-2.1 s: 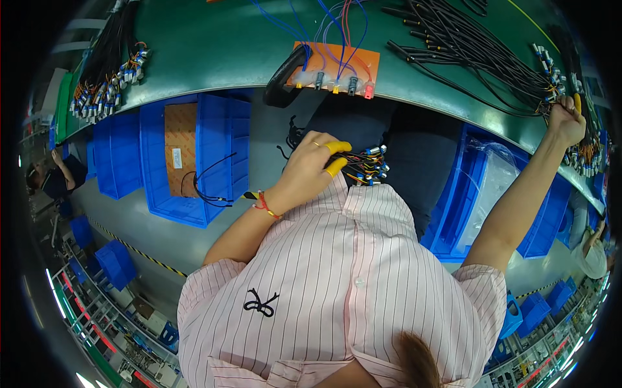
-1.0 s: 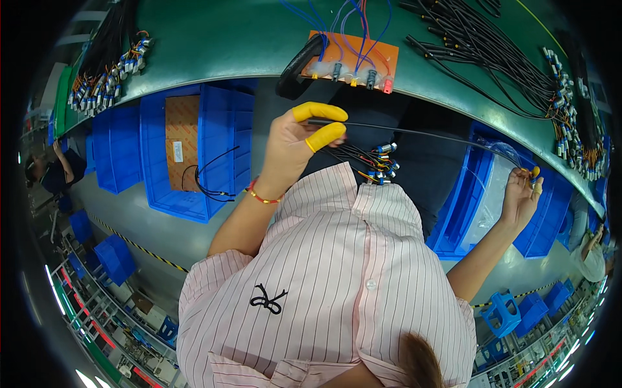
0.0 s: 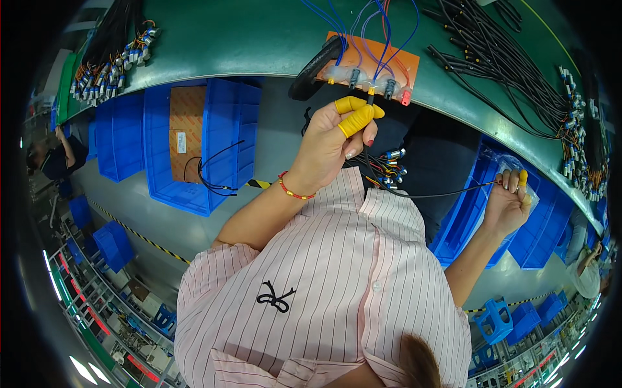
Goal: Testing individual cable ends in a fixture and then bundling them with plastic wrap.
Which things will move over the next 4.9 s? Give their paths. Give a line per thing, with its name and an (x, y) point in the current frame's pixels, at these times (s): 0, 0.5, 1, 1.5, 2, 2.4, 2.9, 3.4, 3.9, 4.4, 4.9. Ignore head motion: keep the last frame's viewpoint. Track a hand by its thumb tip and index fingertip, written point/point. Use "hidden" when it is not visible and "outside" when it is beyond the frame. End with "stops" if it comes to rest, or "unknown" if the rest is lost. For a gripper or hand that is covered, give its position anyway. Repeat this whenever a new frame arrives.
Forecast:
black cable with metal connectors: (413, 197) (412, 203) (412, 203) (421, 202) (464, 203) (510, 119) (496, 106) (553, 152) (553, 152) (553, 152) hidden
black cable with metal connectors: hidden hidden hidden hidden hidden hidden hidden hidden (471, 145) (466, 147) (418, 187)
left hand: (363, 108)/(381, 111) (356, 110)/(377, 113) (357, 101)/(377, 109) (363, 94)/(381, 110) (426, 109)/(442, 105) (421, 135)/(436, 124) (374, 166)/(384, 158) (387, 158)/(389, 150) (346, 121)/(353, 114) (309, 98)/(331, 79) (361, 121)/(376, 127)
right hand: (523, 193)/(523, 176) (522, 194)/(521, 176) (522, 186)/(520, 172) (526, 200)/(525, 201) (561, 226)/(562, 220) (587, 185)/(591, 167) (586, 138)/(584, 133) (509, 145)/(516, 125) (535, 195)/(530, 180) (531, 205)/(528, 199) (525, 188)/(523, 185)

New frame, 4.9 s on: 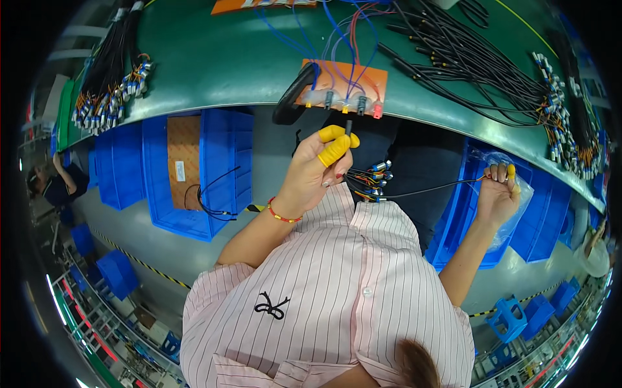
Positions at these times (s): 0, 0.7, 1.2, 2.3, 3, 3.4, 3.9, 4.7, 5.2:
black cable with metal connectors: (403, 195) (398, 197) (393, 181) (394, 186) (419, 191) (470, 173) (470, 102) hidden hidden
black cable with metal connectors: hidden hidden hidden hidden hidden hidden hidden (367, 169) (415, 141)
left hand: (341, 139)/(355, 143) (334, 133)/(355, 135) (338, 132)/(352, 135) (334, 118)/(353, 124) (353, 139)/(362, 148) (417, 93)/(422, 74) (357, 165)/(363, 150) (374, 175)/(379, 167) (311, 134)/(327, 121)
right hand: (513, 180)/(510, 178) (506, 177)/(504, 173) (507, 173)/(498, 154) (506, 174)/(502, 172) (527, 201)/(523, 202) (568, 205)/(567, 202) (573, 146)/(570, 131) (414, 186)/(411, 169) (545, 197)/(541, 183)

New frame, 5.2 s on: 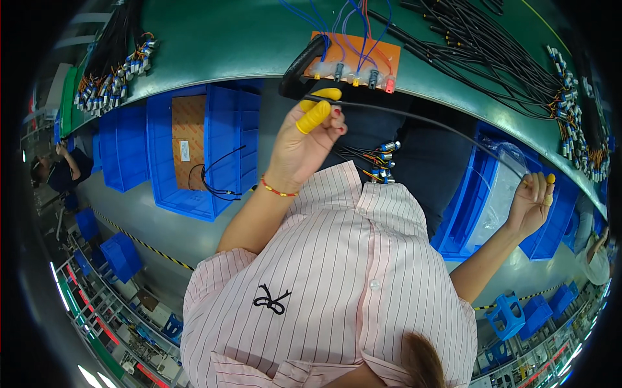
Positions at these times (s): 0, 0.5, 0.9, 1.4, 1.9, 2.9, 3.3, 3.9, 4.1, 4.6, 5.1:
black cable with metal connectors: (428, 120) (409, 188) (403, 189) (402, 195) (410, 192) (488, 91) (472, 83) hidden hidden hidden hidden
black cable with metal connectors: hidden hidden hidden hidden hidden hidden hidden (383, 143) (415, 118) (419, 143) (405, 176)
left hand: (320, 107)/(337, 95) (347, 110)/(366, 112) (350, 104)/(368, 107) (344, 94)/(364, 98) (353, 87)/(372, 102) (388, 128)/(398, 114) (359, 155)/(361, 145) (376, 147)/(377, 140) (342, 123)/(351, 113) (332, 101)/(355, 90) (349, 105)/(369, 107)
right hand: (555, 191)/(552, 176) (525, 182)/(520, 185) (515, 169)/(508, 172) (516, 166)/(508, 169) (530, 178)/(517, 184) (593, 157)/(591, 143) (581, 108)/(579, 95) (421, 164)/(422, 150) (526, 173)/(522, 155) (539, 188)/(536, 173) (519, 170)/(515, 170)

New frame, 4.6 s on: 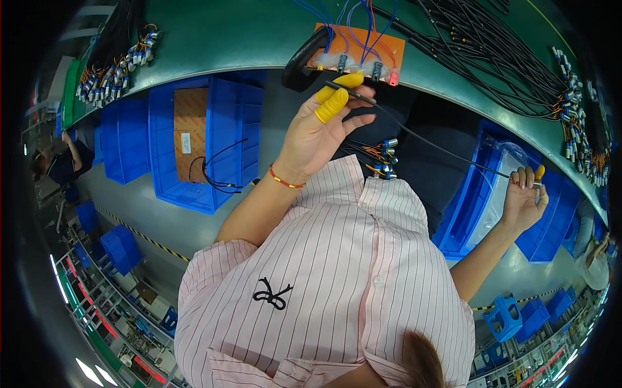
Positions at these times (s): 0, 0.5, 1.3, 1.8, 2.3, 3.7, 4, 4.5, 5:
black cable with metal connectors: (423, 139) (407, 172) (403, 180) (406, 175) (431, 194) (481, 83) hidden hidden hidden
black cable with metal connectors: hidden hidden hidden hidden hidden hidden hidden (415, 119) (418, 161)
left hand: (334, 93)/(358, 82) (352, 98)/(373, 100) (345, 91)/(368, 98) (348, 79)/(371, 92) (376, 133)/(381, 147) (367, 149)/(369, 142) (372, 150)/(374, 142) (332, 117)/(339, 106) (345, 100)/(368, 92)
right hand: (542, 189)/(539, 174) (522, 170)/(519, 170) (522, 166)/(517, 155) (520, 167)/(517, 169) (534, 186)/(531, 187) (576, 99)/(575, 90) (441, 140)/(439, 119) (531, 170)/(524, 156) (527, 187)/(523, 179)

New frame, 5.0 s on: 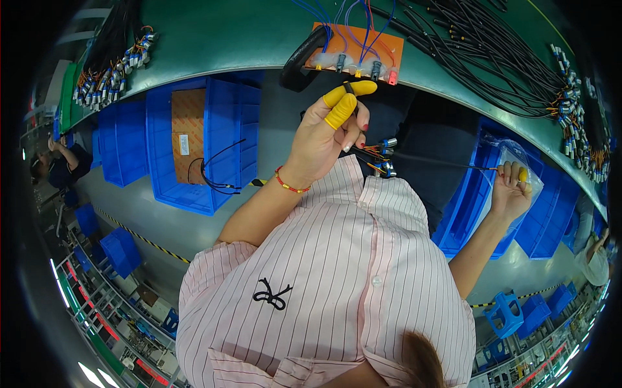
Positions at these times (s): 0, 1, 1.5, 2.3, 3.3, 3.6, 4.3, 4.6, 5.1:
black cable with metal connectors: (418, 159) (406, 171) (405, 172) (431, 187) (475, 83) hidden hidden hidden hidden
black cable with metal connectors: hidden hidden hidden hidden hidden hidden (395, 122) (430, 132) (416, 169)
left hand: (344, 99)/(367, 91) (351, 92)/(369, 92) (347, 85)/(367, 87) (367, 144)/(376, 157) (361, 153)/(365, 142) (367, 153)/(370, 145) (336, 123)/(345, 112) (338, 106)/(345, 93) (343, 98)/(369, 99)
right hand: (527, 184)/(523, 176) (523, 164)/(514, 146) (523, 173)/(517, 176) (543, 194)/(536, 194) (590, 112)/(587, 96) (523, 127)/(524, 105) (506, 182)/(504, 168) (557, 193)/(558, 178) (536, 189)/(533, 186)

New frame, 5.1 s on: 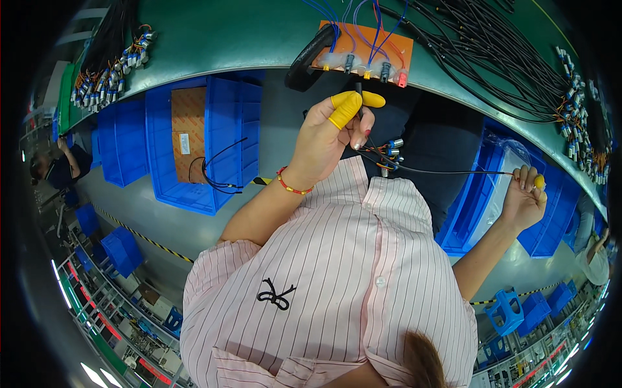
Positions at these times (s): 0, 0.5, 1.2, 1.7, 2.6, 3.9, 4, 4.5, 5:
black cable with metal connectors: (423, 172) (411, 171) (420, 188) (420, 189) (455, 174) hidden hidden hidden hidden
black cable with metal connectors: hidden hidden hidden hidden hidden (386, 145) (394, 137) (433, 137) (419, 169)
left hand: (351, 99)/(376, 100) (361, 95)/(377, 98) (351, 89)/(367, 98) (353, 82)/(375, 91) (404, 96)/(418, 104) (388, 152)/(391, 143) (379, 138)/(383, 129) (345, 100)/(357, 89) (344, 93)/(369, 99)
right hand: (540, 192)/(537, 188) (531, 171)/(525, 174) (534, 170)/(527, 167) (535, 176)/(527, 176) (567, 201)/(564, 198) (427, 160)/(424, 145) (443, 163)/(441, 152) (545, 187)/(543, 172) (533, 182)/(532, 178)

